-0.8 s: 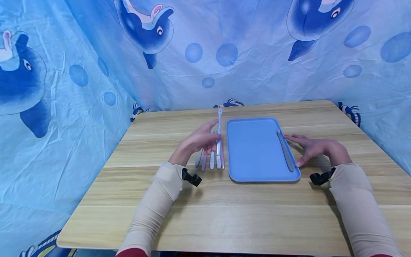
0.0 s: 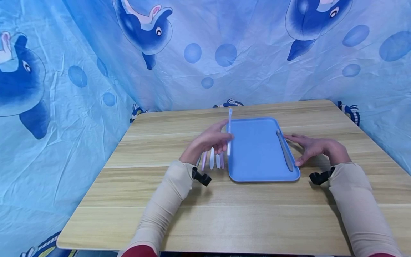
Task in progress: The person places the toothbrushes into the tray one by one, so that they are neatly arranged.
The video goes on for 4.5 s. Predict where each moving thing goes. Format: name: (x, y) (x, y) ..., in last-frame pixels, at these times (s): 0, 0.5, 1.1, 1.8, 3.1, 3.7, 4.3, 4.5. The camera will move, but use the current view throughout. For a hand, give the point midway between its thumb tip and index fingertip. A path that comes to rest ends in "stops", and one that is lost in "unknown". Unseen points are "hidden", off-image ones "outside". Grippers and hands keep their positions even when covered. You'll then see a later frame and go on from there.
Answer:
light blue toothbrush: (229, 131) (236, 131) (246, 131) (256, 133) (272, 138) (277, 141) (278, 143) (279, 144)
left hand: (229, 128) (236, 128) (246, 128) (256, 129) (272, 134) (276, 135) (277, 138) (278, 140)

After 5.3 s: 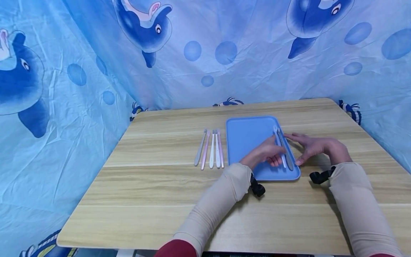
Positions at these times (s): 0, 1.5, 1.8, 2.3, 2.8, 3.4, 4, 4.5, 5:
left hand: (282, 145) (280, 146) (280, 147) (278, 142) (272, 133) (257, 128) (235, 124) (226, 122) (215, 122)

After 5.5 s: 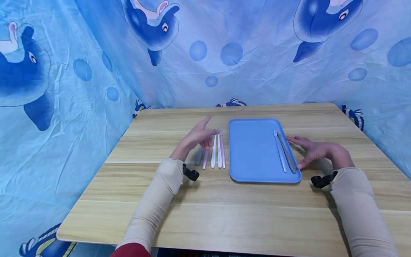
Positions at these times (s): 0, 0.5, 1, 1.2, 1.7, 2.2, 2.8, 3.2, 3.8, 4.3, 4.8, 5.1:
light gray toothbrush: (200, 153) (200, 153) (200, 153) (200, 153) (200, 153) (200, 153) (200, 153) (201, 148) (200, 147) (200, 147) (201, 144) (203, 141)
left hand: (212, 123) (206, 126) (201, 133) (200, 136) (199, 142) (198, 143) (198, 144) (198, 144) (199, 144) (198, 143) (199, 140) (200, 136)

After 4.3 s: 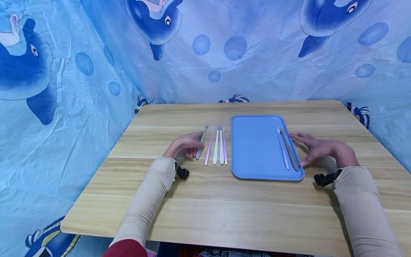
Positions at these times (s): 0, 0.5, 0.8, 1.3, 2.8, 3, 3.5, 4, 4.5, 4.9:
light gray toothbrush: (202, 142) (203, 139) (204, 136) (208, 132) (228, 134) (232, 134) (239, 134) (246, 135) (254, 137) (262, 138)
left hand: (200, 139) (201, 136) (202, 132) (205, 129) (226, 130) (229, 130) (236, 129) (244, 130) (252, 132) (260, 134)

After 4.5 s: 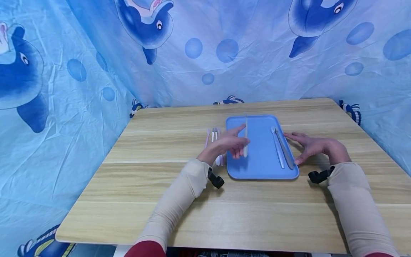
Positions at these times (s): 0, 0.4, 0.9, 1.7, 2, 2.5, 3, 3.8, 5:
light gray toothbrush: (246, 137) (254, 138) (261, 139) (272, 141) (271, 143) (272, 145) (273, 147) stops
left hand: (245, 132) (253, 135) (261, 135) (272, 137) (272, 138) (273, 142) (275, 146) (276, 148) (274, 139)

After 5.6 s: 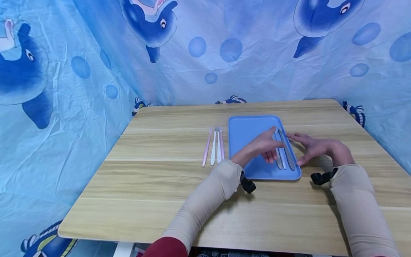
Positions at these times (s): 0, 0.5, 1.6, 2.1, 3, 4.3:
left hand: (278, 134) (273, 133) (250, 128) (237, 125) (215, 128) (200, 139)

